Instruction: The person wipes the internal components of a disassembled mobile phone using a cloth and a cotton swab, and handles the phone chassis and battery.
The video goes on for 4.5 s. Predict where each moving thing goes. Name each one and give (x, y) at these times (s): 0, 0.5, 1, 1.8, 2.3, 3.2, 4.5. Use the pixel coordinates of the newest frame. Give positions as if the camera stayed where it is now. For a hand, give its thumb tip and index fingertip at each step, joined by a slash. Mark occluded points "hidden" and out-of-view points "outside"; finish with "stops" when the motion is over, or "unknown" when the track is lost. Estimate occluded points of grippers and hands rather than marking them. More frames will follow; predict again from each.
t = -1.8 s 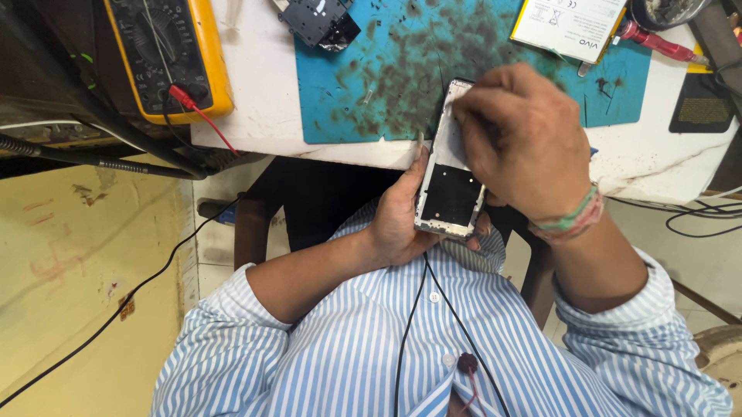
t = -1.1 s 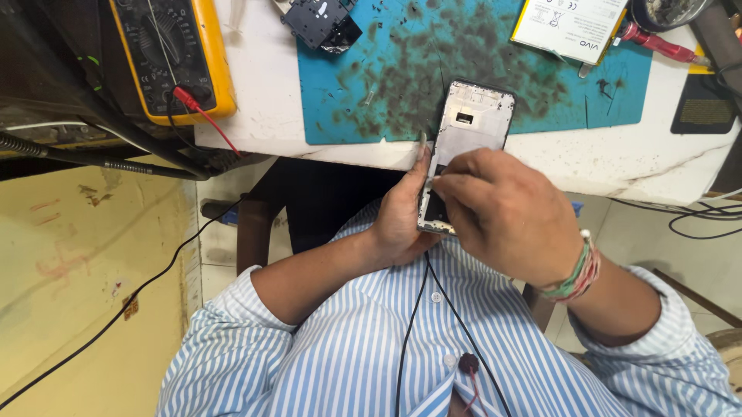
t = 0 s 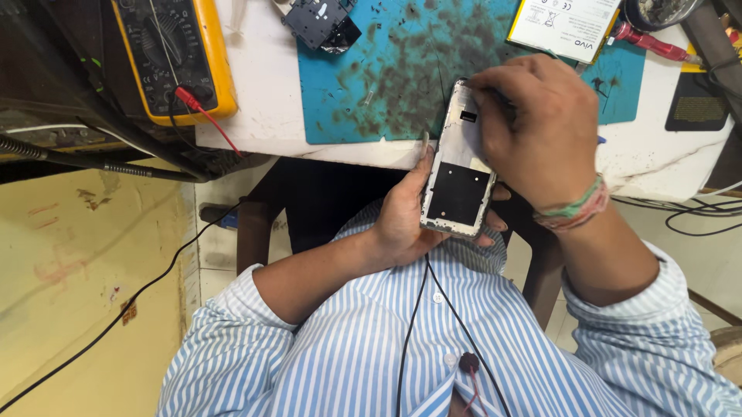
silver phone chassis with black panel: (467, 159) (469, 159) (469, 162) (473, 161) (473, 161) (465, 155) (468, 140)
blue-handled scraper blade: (531, 112) (523, 167) (530, 131) (515, 198) (508, 218) (512, 189) (714, 72)
left hand: (425, 148)/(492, 169) (426, 151)/(475, 167) (429, 153)/(479, 175) (431, 153)/(477, 165) (432, 155)/(484, 164) (425, 148)/(476, 155) (439, 178)/(437, 117)
right hand: (487, 103)/(484, 96) (469, 147)/(446, 131) (487, 135)/(469, 121) (474, 191)/(451, 168) (465, 226)/(443, 199) (463, 203)/(440, 173) (526, 185)/(517, 166)

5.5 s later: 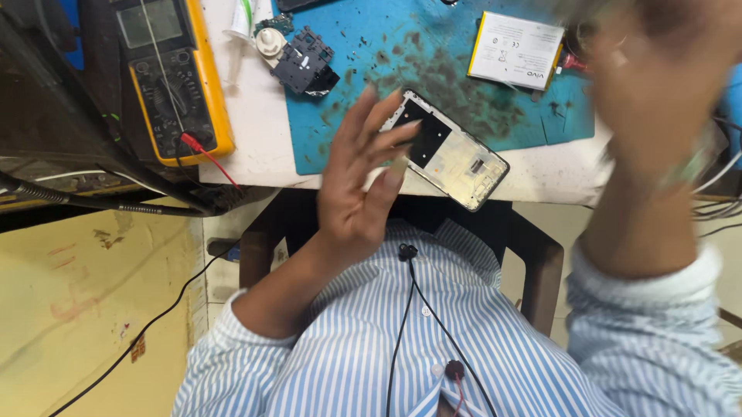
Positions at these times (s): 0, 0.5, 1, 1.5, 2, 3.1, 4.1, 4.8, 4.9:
silver phone chassis with black panel: (442, 149) (436, 143) (427, 153) (427, 145) (429, 149) (426, 147) (431, 142) (434, 118) (436, 95)
dirty grey cloth: (580, 12) (490, 163) (408, 102) (417, 102) (463, 136) (400, 86) (498, 161) (574, 189) (567, 188)
left hand: (394, 164)/(382, 111) (468, 224)/(468, 178) (462, 203)/(458, 170) (463, 202)/(456, 170) (462, 201)/(456, 168) (462, 201)/(455, 169) (458, 198)/(452, 165) (478, 172)/(451, 41) (474, 142)/(436, 38)
right hand: (507, 63)/(510, 24) (496, 164)/(500, 149) (422, 103)/(426, 100) (439, 119)/(443, 110) (470, 137)/(475, 130) (402, 89)/(407, 85) (496, 152)/(501, 151) (583, 178)/(588, 182) (577, 179)/(584, 182)

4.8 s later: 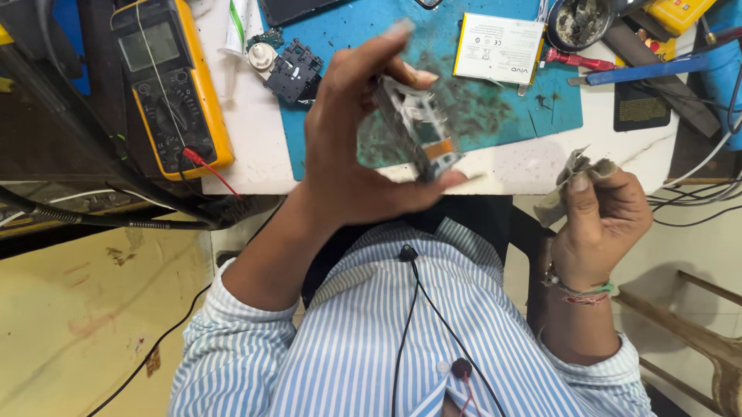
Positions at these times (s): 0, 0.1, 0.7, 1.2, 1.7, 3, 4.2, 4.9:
silver phone chassis with black panel: (419, 125) (420, 102) (416, 142) (416, 139) (416, 144) (413, 139) (399, 144) (419, 135)
blue-handled scraper blade: (643, 72) (643, 72) (643, 72) (643, 72) (643, 72) (643, 72) (631, 72) (630, 78)
dirty grey cloth: (568, 188) (561, 187) (510, 150) (425, 116) (359, 104) hidden (602, 28) (602, 28)
left hand: (467, 175)/(430, 50) (460, 146)/(416, 47) (366, 193)/(332, 145) (442, 190)/(435, 166) (441, 188)/(435, 165) (432, 193)/(434, 148) (381, 218)/(369, 142) (423, 220)/(399, 173)
right hand: (576, 177)/(582, 181) (570, 178)/(577, 181) (514, 151)/(521, 148) (426, 117)/(435, 112) (399, 109)/(402, 101) (721, 18)/(695, 27) (602, 90)/(602, 70) (615, 93)/(619, 79)

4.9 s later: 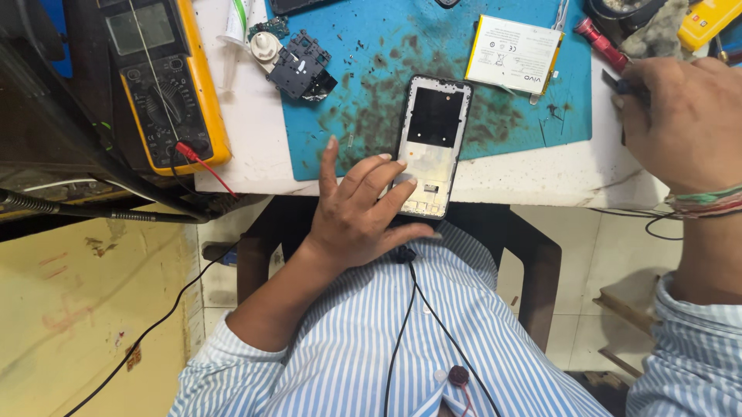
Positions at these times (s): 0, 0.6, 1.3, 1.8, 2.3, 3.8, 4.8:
blue-handled scraper blade: (649, 95) (642, 105) (567, 106) (459, 91) (446, 87) (461, 156) (455, 191)
left hand: (431, 234)/(408, 185) (430, 235)/(405, 161) (432, 229)/(409, 158) (431, 224)/(407, 155) (431, 226)/(405, 157) (430, 226)/(379, 127) (422, 206)/(391, 130)
right hand: (632, 109)/(637, 95) (627, 125)/(635, 106) (543, 116)/(539, 97) (435, 88)/(434, 78) (421, 84)/(418, 70) (415, 156)/(414, 146) (412, 194)/(404, 177)

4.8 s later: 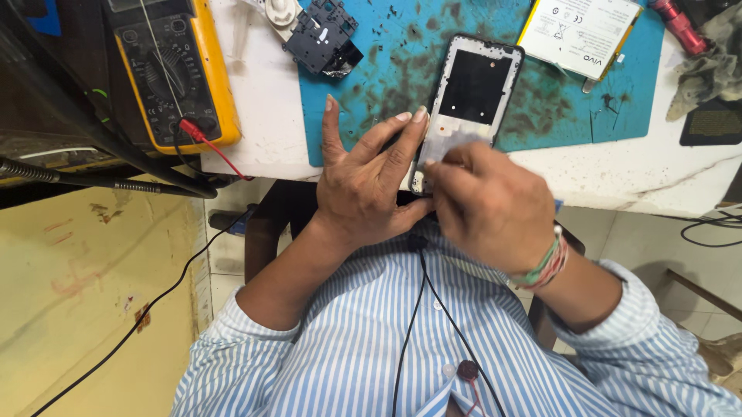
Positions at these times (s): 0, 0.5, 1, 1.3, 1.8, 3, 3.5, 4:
silver phone chassis with black panel: (466, 120) (457, 114) (453, 112) (451, 112) (450, 111) (456, 111) (453, 113) (460, 110)
blue-handled scraper blade: (493, 185) (527, 81) (509, 75) (509, 70) (514, 86) (502, 64) (499, 63) (494, 150)
left hand: (442, 194)/(417, 109) (449, 216)/(413, 101) (451, 207)/(413, 96) stops
right hand: (435, 181)/(428, 162) (479, 66)/(479, 63) (474, 46)/(465, 33) (475, 48)/(461, 31) (458, 81)/(445, 62) (470, 47)/(470, 43) (464, 44)/(462, 36) (431, 148)/(430, 135)

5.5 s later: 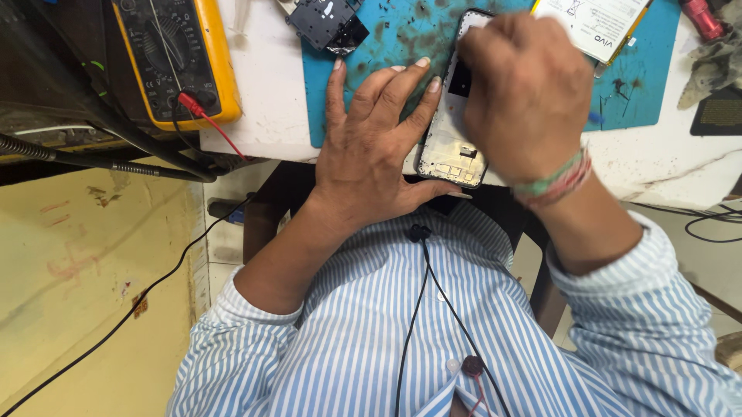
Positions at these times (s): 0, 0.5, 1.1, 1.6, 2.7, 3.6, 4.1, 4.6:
silver phone chassis with black panel: (468, 100) (476, 98) (475, 114) (506, 117) (502, 93) (503, 98) (504, 94) (506, 90)
blue-handled scraper blade: (527, 83) (582, 114) (663, 25) (516, 205) (497, 91) (505, 102) (510, 95) (505, 91)
white Vivo battery with yellow edges: (591, 20) (591, 20) (634, 7) outside stops
left hand: (463, 198)/(430, 85) (469, 202)/(425, 81) (442, 183)/(432, 70) (475, 193)/(465, 168) (440, 148)/(414, 82) (439, 146)/(418, 83) (441, 148)/(418, 81) (439, 143)/(415, 77)
right hand: (479, 73)/(465, 54) (529, 108)/(521, 92) (629, 18)/(634, 11) (483, 187)/(495, 171) (447, 71)/(445, 59) (442, 100)/(444, 88) (463, 79)/(461, 69) (458, 84)/(444, 70)

